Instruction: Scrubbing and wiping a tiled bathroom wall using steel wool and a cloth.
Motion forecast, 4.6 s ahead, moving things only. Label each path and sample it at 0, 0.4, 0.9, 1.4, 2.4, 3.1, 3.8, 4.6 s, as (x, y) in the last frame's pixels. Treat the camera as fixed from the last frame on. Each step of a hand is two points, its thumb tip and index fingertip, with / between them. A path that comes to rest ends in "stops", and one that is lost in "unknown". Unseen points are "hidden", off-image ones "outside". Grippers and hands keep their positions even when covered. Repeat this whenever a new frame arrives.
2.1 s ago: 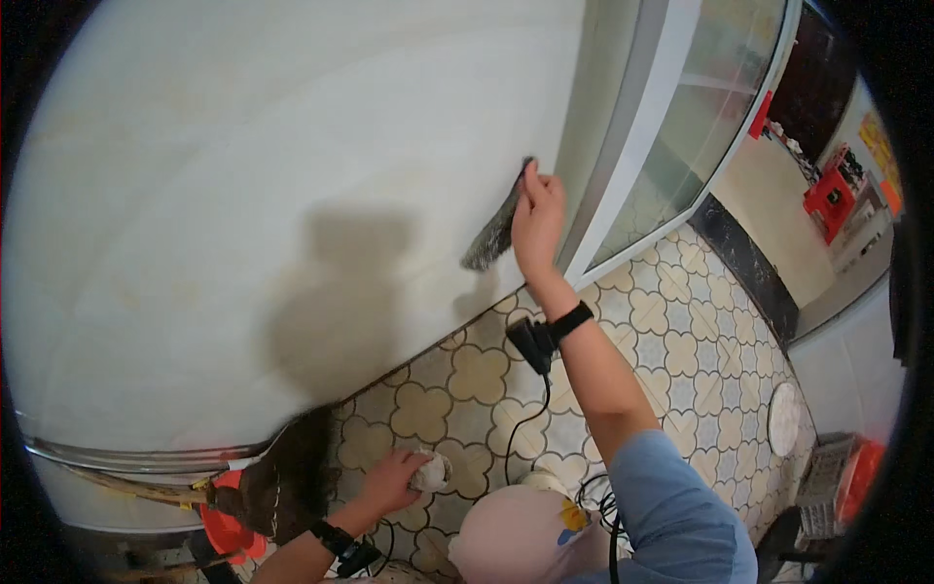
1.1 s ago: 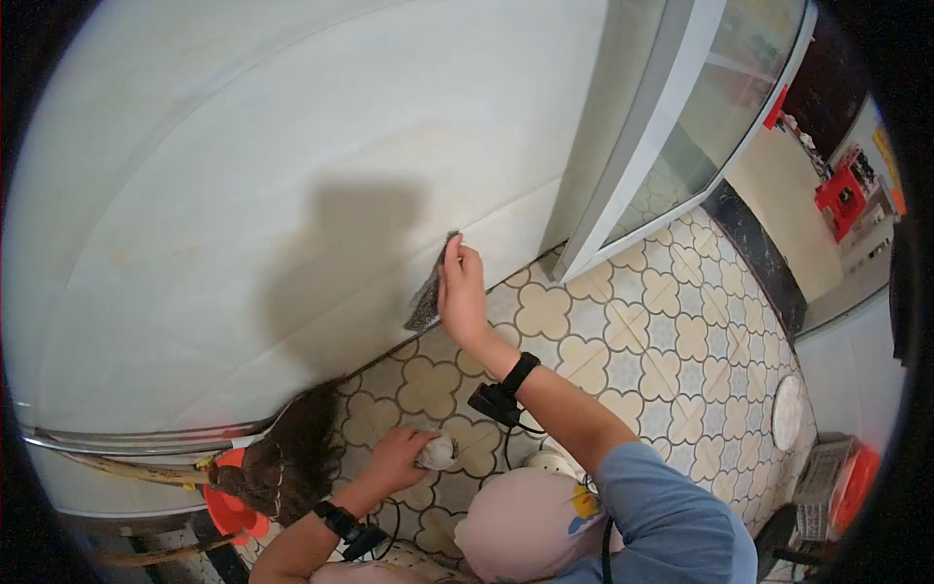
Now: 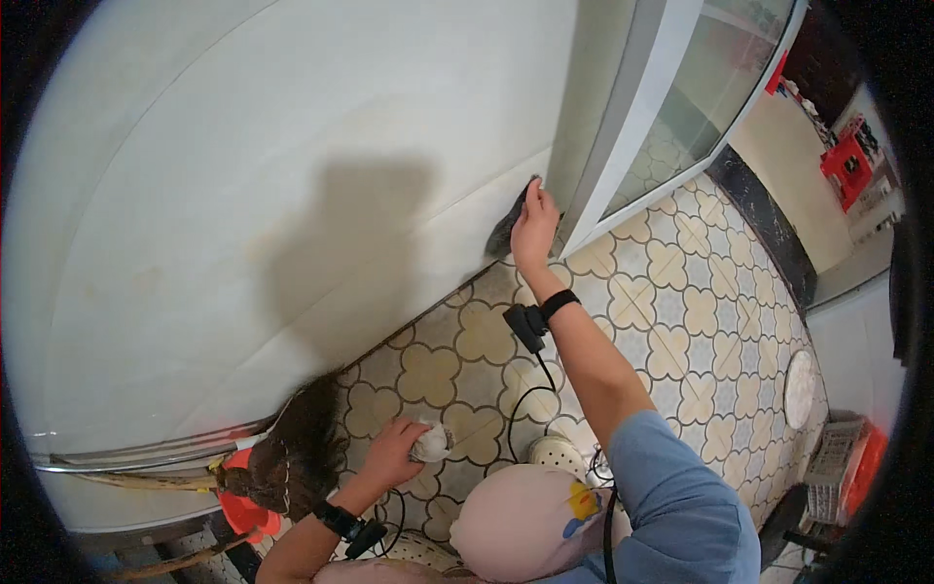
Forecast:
dark steel wool: (505, 229) (504, 236) (512, 234) (492, 224) (397, 280) (366, 317) (434, 270) (372, 308)
crumpled white cloth: (430, 441) (426, 443) (430, 442) (426, 447) (385, 427) (392, 435) (383, 437) (397, 436)
left hand: (421, 460)/(428, 428) (418, 461)/(423, 429) (422, 463)/(425, 428) (417, 465)/(423, 433) (392, 441)/(376, 418) (391, 440)/(382, 424) (387, 442)/(379, 429) (397, 444)/(385, 427)
right hand: (524, 214)/(530, 178) (520, 220)/(531, 187) (518, 221)/(530, 190) (500, 238)/(507, 200) (412, 275)/(404, 240) (389, 305)/(362, 277) (440, 268)/(440, 228) (388, 294)/(363, 263)

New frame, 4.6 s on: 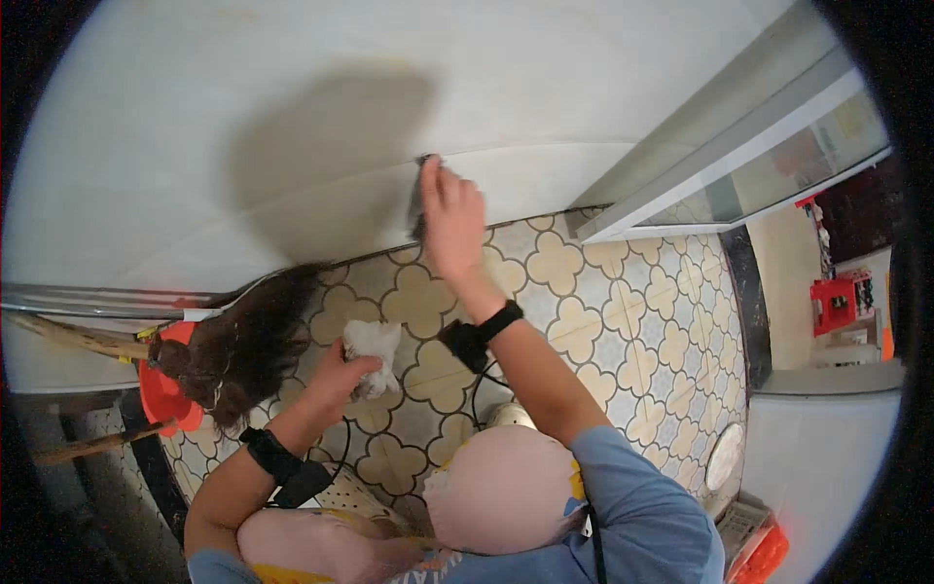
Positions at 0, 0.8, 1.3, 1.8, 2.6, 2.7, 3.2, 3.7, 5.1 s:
dark steel wool: (420, 204) (440, 221) (434, 228) (414, 213) (317, 192) (388, 176) (294, 204) (352, 151) (250, 93)
crumpled white cloth: (374, 353) (363, 356) (368, 355) (378, 340) (374, 325) (357, 326) (363, 330) (373, 328) (358, 322)
left hand: (375, 362)/(361, 340) (367, 361)/(353, 345) (372, 362)/(362, 345) (381, 349)/(373, 331) (379, 332)/(367, 312) (360, 332)/(355, 317) (365, 331)/(363, 318) (376, 331)/(377, 318) (361, 325)/(363, 312)
right hand: (440, 198)/(437, 155) (466, 192)/(456, 201) (463, 202)/(461, 202) (434, 200)/(426, 164) (360, 215)/(322, 187) (422, 197)/(385, 166) (330, 224)/(290, 204) (379, 179)/(337, 152) (278, 122)/(212, 97)

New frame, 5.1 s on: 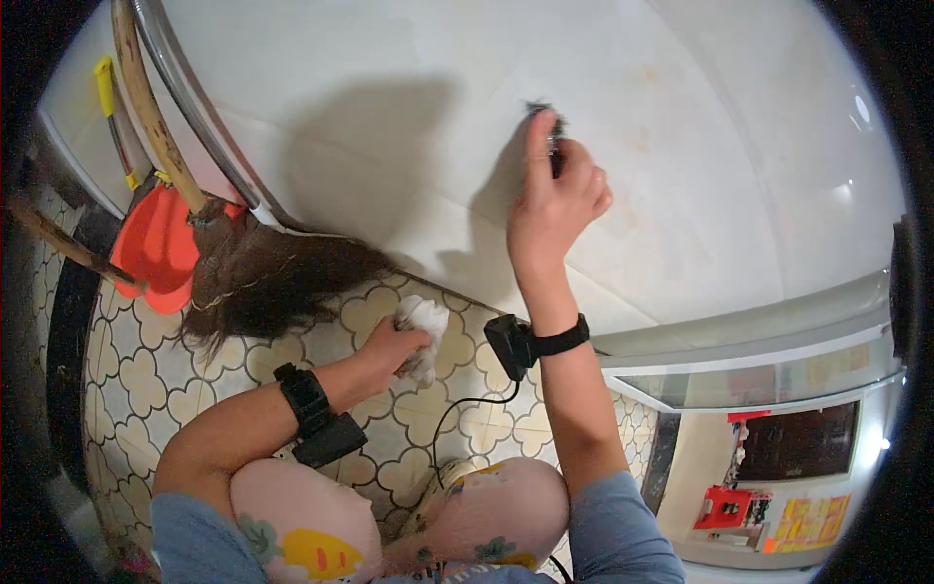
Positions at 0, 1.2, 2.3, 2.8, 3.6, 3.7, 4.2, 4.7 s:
dark steel wool: (555, 140) (543, 372) (544, 416) (533, 410) (613, 325) (643, 299) (627, 231) (573, 183)
crumpled white cloth: (422, 333) (469, 183) (590, 302) (390, 224) (573, 75) (604, 46) (459, 248) (483, 322)
left hand: (430, 338)/(426, 327) (448, 197)/(483, 167) (569, 320)/(573, 318) (368, 245)/(386, 241) (538, 91)/(594, 102) (563, 46)/(630, 48) (454, 265)/(480, 243) (457, 336)/(482, 296)
right hand: (540, 171)/(538, 114) (562, 363)/(581, 329) (560, 406)/(578, 384) (555, 396)/(570, 373) (635, 313)/(647, 278) (666, 287)/(683, 249) (645, 220)/(667, 165) (585, 173)/(579, 127)

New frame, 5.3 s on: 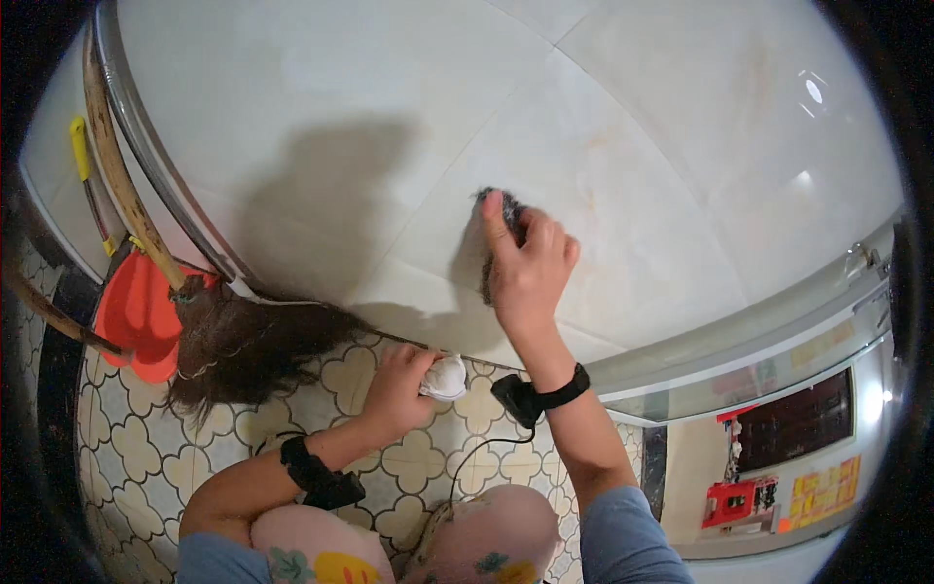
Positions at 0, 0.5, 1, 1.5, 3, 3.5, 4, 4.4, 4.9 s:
dark steel wool: (502, 234) (547, 210) (555, 211) (512, 345) (515, 347) (523, 347) (516, 355) (507, 358) (432, 378)
crumpled white cloth: (445, 377) (437, 375) (434, 372) (524, 88) (275, 217) (442, 268) (439, 297) (344, 259) (232, 310)
left hand: (426, 389)/(438, 356) (422, 390)/(431, 357) (415, 385)/(428, 352) (473, 123)/(526, 48) (301, 229)/(251, 220) (440, 300)/(422, 243) (443, 336)/(415, 271) (359, 288)/(328, 234) (252, 313)/(227, 280)
right hand: (502, 235)/(490, 196) (556, 195)/(545, 144) (583, 171)/(586, 115) (534, 326)/(530, 274) (541, 319)/(534, 277) (553, 322)/(551, 281) (533, 327)/(536, 294) (529, 325)/(515, 294) (437, 355)/(402, 342)

